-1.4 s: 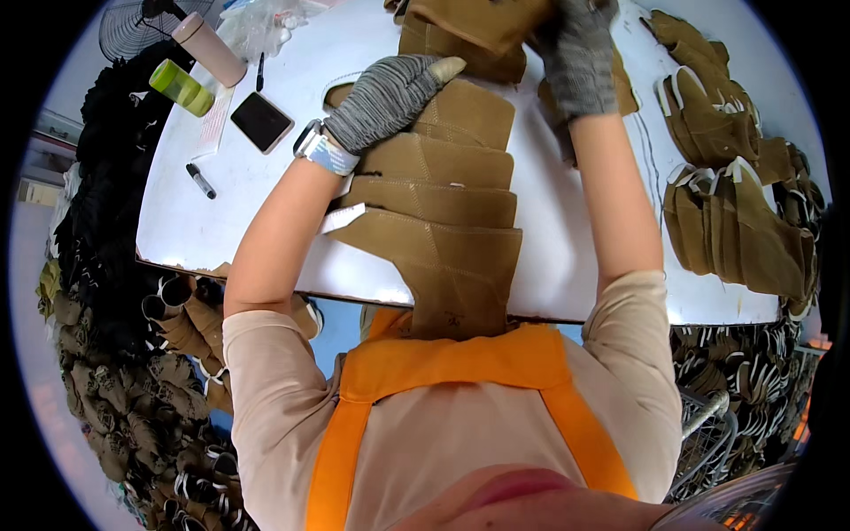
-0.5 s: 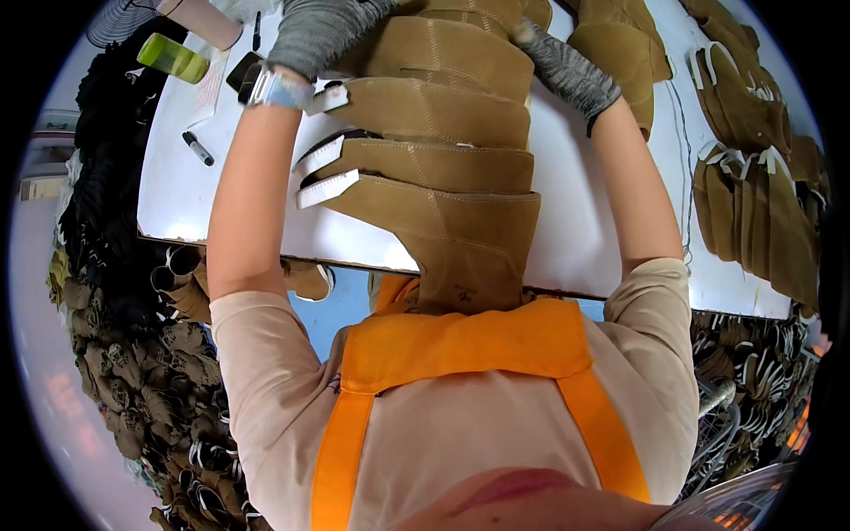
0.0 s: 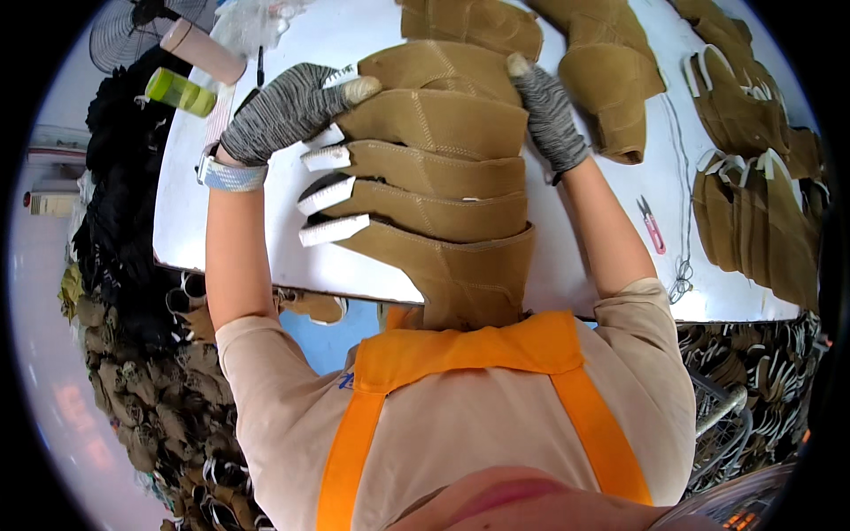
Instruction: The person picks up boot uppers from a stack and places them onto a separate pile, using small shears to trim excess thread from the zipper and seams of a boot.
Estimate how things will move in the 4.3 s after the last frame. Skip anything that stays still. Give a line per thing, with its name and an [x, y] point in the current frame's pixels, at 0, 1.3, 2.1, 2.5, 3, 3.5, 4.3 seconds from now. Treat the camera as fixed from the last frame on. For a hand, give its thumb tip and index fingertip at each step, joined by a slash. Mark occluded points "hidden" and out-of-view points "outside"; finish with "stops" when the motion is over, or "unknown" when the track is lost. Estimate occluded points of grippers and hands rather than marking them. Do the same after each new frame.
brown suede boot upper: [438, 64] [411, 33] stops
nested row of brown boot uppers: [436, 186] [427, 171] stops
brown suede boot upper with dark spot: [467, 21] [452, 8] outside [307, 20] [218, 267] [256, 285] [247, 325]
left hand: [375, 93]/[359, 98] [385, 44]/[395, 1] outside unknown
right hand: [516, 60]/[497, 57] [496, 35]/[526, 35] [637, 15]/[661, 19] [396, 6]/outside [345, 141]/[331, 111] [207, 131]/[206, 120] [219, 127]/[221, 121]

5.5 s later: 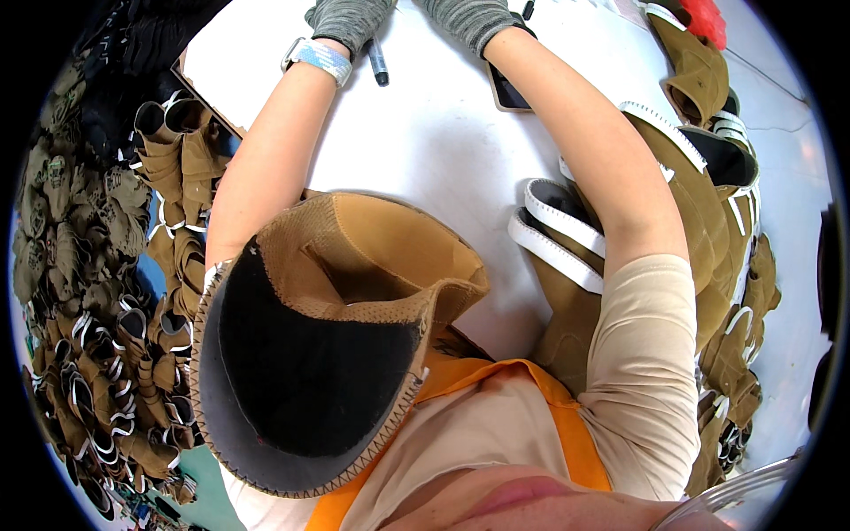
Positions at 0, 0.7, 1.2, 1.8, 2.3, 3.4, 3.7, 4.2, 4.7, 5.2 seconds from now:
brown suede boot upper with dark spot: [339, 319] [339, 319] [339, 319] [339, 319] [344, 313] [684, 383] [693, 399] [688, 389] [689, 386] [689, 378]
left hand: outside outside outside outside outside [781, 418]/[788, 359] [721, 425]/[741, 390] [708, 405]/[732, 387] [701, 397]/[733, 390] [701, 390]/[732, 375]
right hand: outside outside outside [569, 137]/[528, 105] [461, 428]/[450, 418] unknown

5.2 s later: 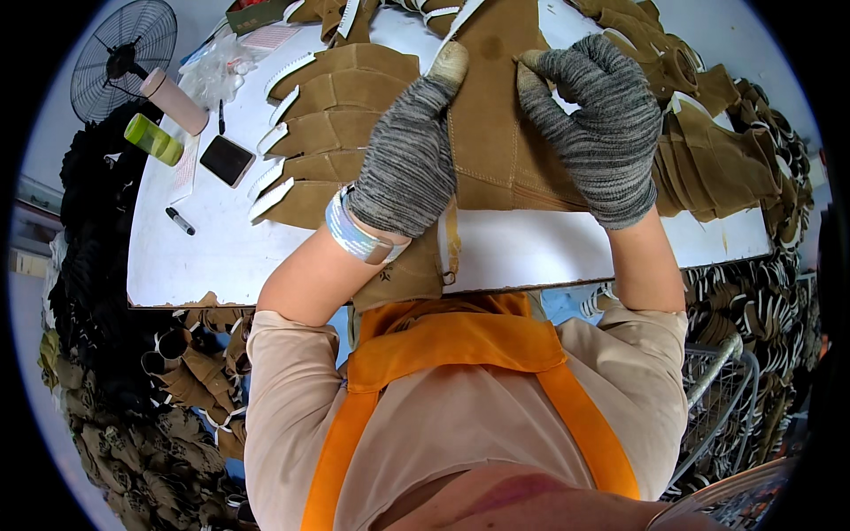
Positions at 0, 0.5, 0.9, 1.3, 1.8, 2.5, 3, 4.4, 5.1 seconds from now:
brown suede boot upper with dark spot: [494, 122] [491, 121] [502, 118] [596, 106] [776, 252] [738, 84] [713, 81] [713, 73] [697, 81]
left hand: [465, 109]/[469, 59] [464, 103]/[472, 58] [435, 50]/[473, 53] [467, 19]/[523, 22] [773, 174]/[774, 202] [695, 249]/[689, 252] [680, 236]/[672, 240] [667, 230]/[657, 242] [661, 236]/[655, 241]
right hand: [524, 77]/[527, 54] [519, 94]/[517, 73] [576, 135]/[579, 108] [616, 268]/[669, 169] [745, 296]/[769, 299] [753, 73]/[768, 85] [727, 69]/[741, 73] [698, 62]/[709, 62] [699, 63]/[707, 62]

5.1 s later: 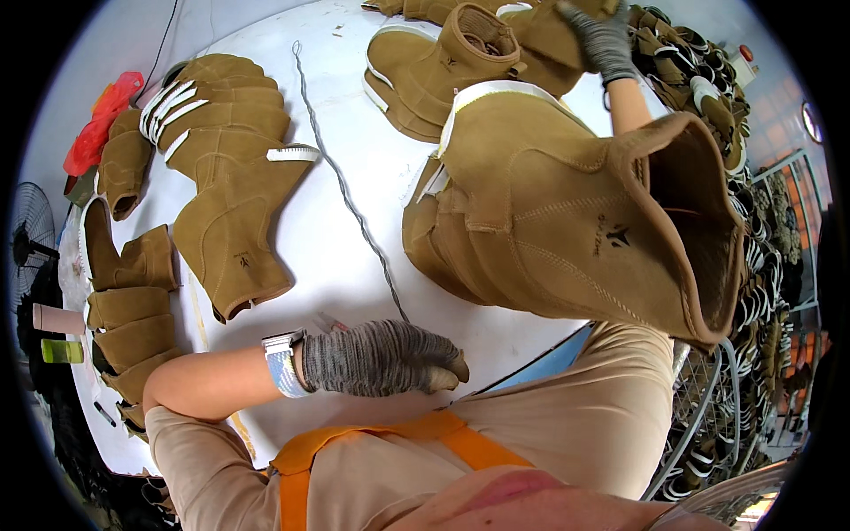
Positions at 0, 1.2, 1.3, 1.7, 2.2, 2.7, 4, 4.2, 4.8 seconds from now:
brown suede boot upper: [591, 7] [699, 208] [713, 220] [656, 518] [97, 370] [112, 351] [145, 423] [148, 445] [123, 440]
left hand: [450, 390]/[458, 380] [412, 525]/[426, 486] [416, 530]/[430, 490] outside/[473, 468] [121, 423]/[96, 346] [89, 372]/[68, 289] [61, 388]/[55, 362] [76, 444]/[81, 406] [160, 469]/[136, 443]
right hand: [539, 6]/outside [729, 211]/[746, 205] [741, 237]/[755, 232] outside [205, 411]/[215, 416] [170, 394]/[173, 353] [196, 466]/[188, 392] [168, 467]/[150, 406] [171, 459]/[162, 450]

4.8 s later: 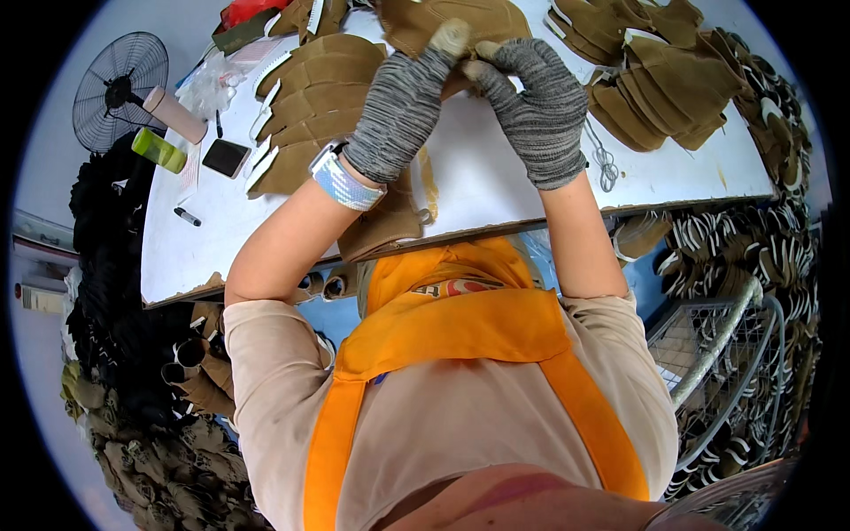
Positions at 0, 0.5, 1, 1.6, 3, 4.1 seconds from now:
brown suede boot upper: [452, 24] [450, 21] outside outside outside [340, 60]
brown suede boot upper: [312, 16] [312, 16] [312, 16] [331, 40] hidden [336, 26]
left hand: [469, 61]/[468, 31] [448, 33]/[445, 12] outside [324, 14]/[310, 15] outside [302, 70]/[308, 53]
right hand: [471, 73]/[483, 53] [540, 13]/[551, 18] [498, 25]/[497, 7] [580, 10]/[580, 10] outside outside

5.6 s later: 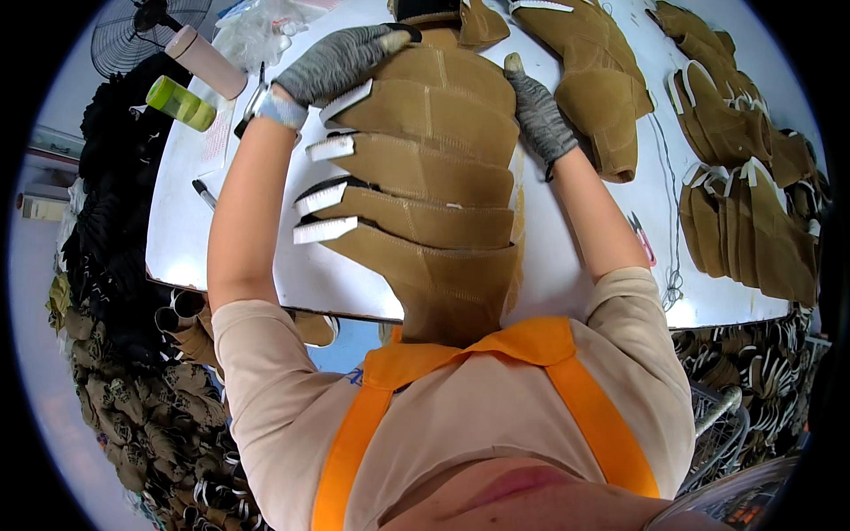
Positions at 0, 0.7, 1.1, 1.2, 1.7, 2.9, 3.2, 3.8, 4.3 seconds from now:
nested row of brown boot uppers: [425, 192] [421, 190] [460, 218] stops
brown suede boot upper: [452, 20] outside outside outside [655, 79] [701, 141] [711, 140] [662, 161] [701, 162]
left hand: [409, 49]/[405, 45] [400, 72]/[380, 51] [642, 83]/outside [676, 107]/[631, 34] [580, 59]/[576, 41] [648, 190]/[646, 144] [634, 189]/[633, 151] [622, 26]/[603, 17] [644, 76]/[617, 68]
right hand: [503, 60]/[484, 84] outside [619, 9]/outside [588, 48]/[609, 17] [664, 174]/[729, 178] [672, 153]/[630, 118] [677, 163]/[617, 118] [668, 199]/[625, 161] [680, 162]/[705, 144]

